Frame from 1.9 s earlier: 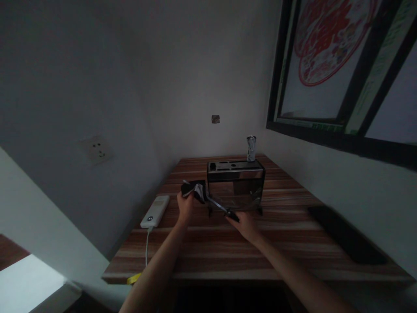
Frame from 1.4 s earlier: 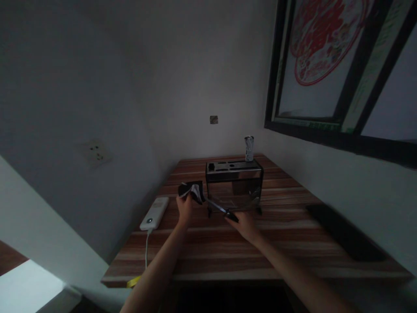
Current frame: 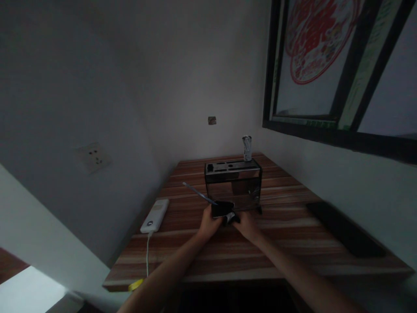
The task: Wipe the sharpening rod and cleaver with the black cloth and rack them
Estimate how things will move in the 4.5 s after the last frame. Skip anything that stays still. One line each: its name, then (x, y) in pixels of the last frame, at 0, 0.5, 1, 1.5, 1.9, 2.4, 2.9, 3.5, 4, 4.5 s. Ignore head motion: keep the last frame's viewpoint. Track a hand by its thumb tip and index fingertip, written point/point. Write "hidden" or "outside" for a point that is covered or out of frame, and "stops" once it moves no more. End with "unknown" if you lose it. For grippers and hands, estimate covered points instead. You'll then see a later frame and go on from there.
black cloth with grey trim: (223, 210) (215, 206) (190, 191) (193, 192) (211, 203) (222, 211) (222, 210) (203, 197) (184, 189) (192, 192)
left hand: (221, 216)/(223, 209) (213, 208)/(214, 206) (189, 192)/(190, 191) (193, 193)/(194, 192) (210, 204)/(212, 203) (222, 216)/(225, 210) (221, 215)/(224, 209) (203, 199)/(203, 196) (183, 190)/(184, 188) (192, 193)/(193, 191)

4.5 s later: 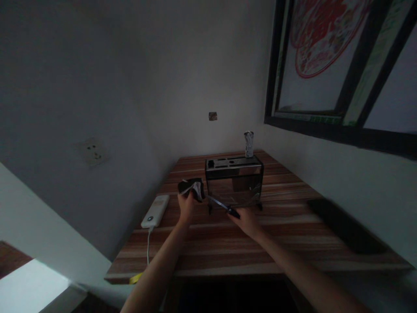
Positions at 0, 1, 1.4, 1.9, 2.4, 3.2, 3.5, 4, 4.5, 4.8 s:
black cloth with grey trim: (192, 188) (222, 208) (222, 206) (192, 188) (187, 187) (225, 208) (225, 208) (223, 205) (200, 192) (185, 186)
left hand: (193, 189)/(193, 187) (222, 213)/(226, 208) (221, 208)/(223, 206) (192, 189)/(193, 188) (187, 187)/(188, 185) (224, 212)/(228, 209) (225, 214)/(228, 207) (222, 209)/(225, 205) (200, 193)/(201, 191) (184, 187)/(185, 185)

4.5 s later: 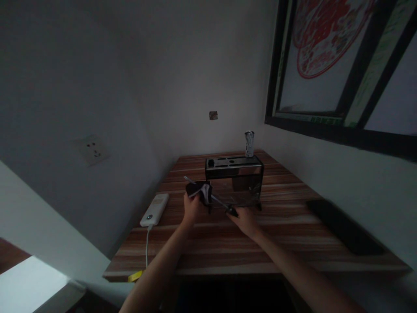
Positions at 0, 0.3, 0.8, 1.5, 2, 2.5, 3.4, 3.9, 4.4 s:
black cloth with grey trim: (199, 191) (184, 185) (191, 187) (224, 207) (224, 208) (214, 200) (186, 184) (211, 198) (224, 208)
left hand: (199, 192)/(200, 190) (184, 186)/(185, 184) (192, 188)/(193, 185) (222, 210)/(225, 208) (225, 213)/(228, 207) (213, 202)/(215, 199) (185, 186)/(188, 184) (211, 201)/(214, 199) (225, 214)/(229, 208)

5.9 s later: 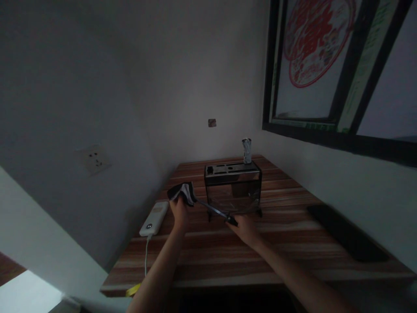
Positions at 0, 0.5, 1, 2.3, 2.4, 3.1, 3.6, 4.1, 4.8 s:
black cloth with grey trim: (182, 192) (178, 191) (186, 191) (212, 209) (213, 208) (221, 211) stops
steel sharpening rod with black handle: (210, 207) (209, 208) (212, 203) (218, 198) (216, 200) (213, 203) stops
left hand: (182, 193)/(183, 190) (177, 191)/(177, 189) (184, 193)/(185, 190) (211, 208)/(209, 201) (213, 209)/(211, 202) (222, 218)/(223, 211) (223, 220)/(227, 210) stops

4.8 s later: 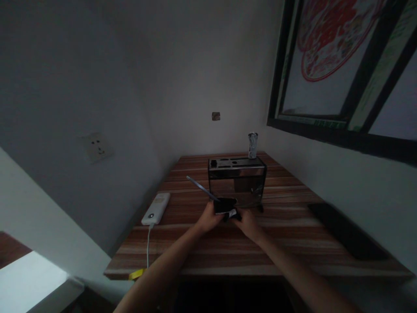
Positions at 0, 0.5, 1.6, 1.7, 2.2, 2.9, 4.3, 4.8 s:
black cloth with grey trim: (225, 207) (219, 203) (196, 188) (194, 187) (219, 202) (226, 209) (189, 185) (212, 200)
left hand: (226, 213)/(232, 206) (219, 204)/(219, 198) unknown

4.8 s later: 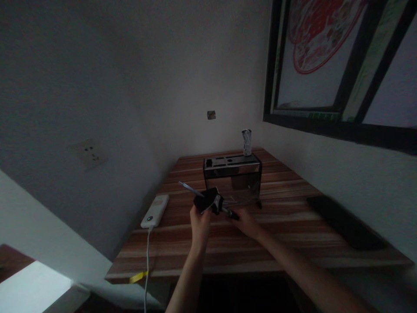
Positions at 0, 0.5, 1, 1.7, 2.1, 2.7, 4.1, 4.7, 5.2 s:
black cloth with grey trim: (208, 200) (221, 210) (223, 209) (191, 197) (178, 187) (195, 193) (222, 209) (201, 201) (179, 188)
left hand: (212, 204)/(211, 195) (225, 217)/(222, 207) (223, 217)/(222, 207) (193, 200)/(189, 195) (180, 189)/(178, 185) (197, 197)/(197, 194) (223, 216)/(223, 207) (203, 204)/(202, 198) (182, 191)/(182, 186)

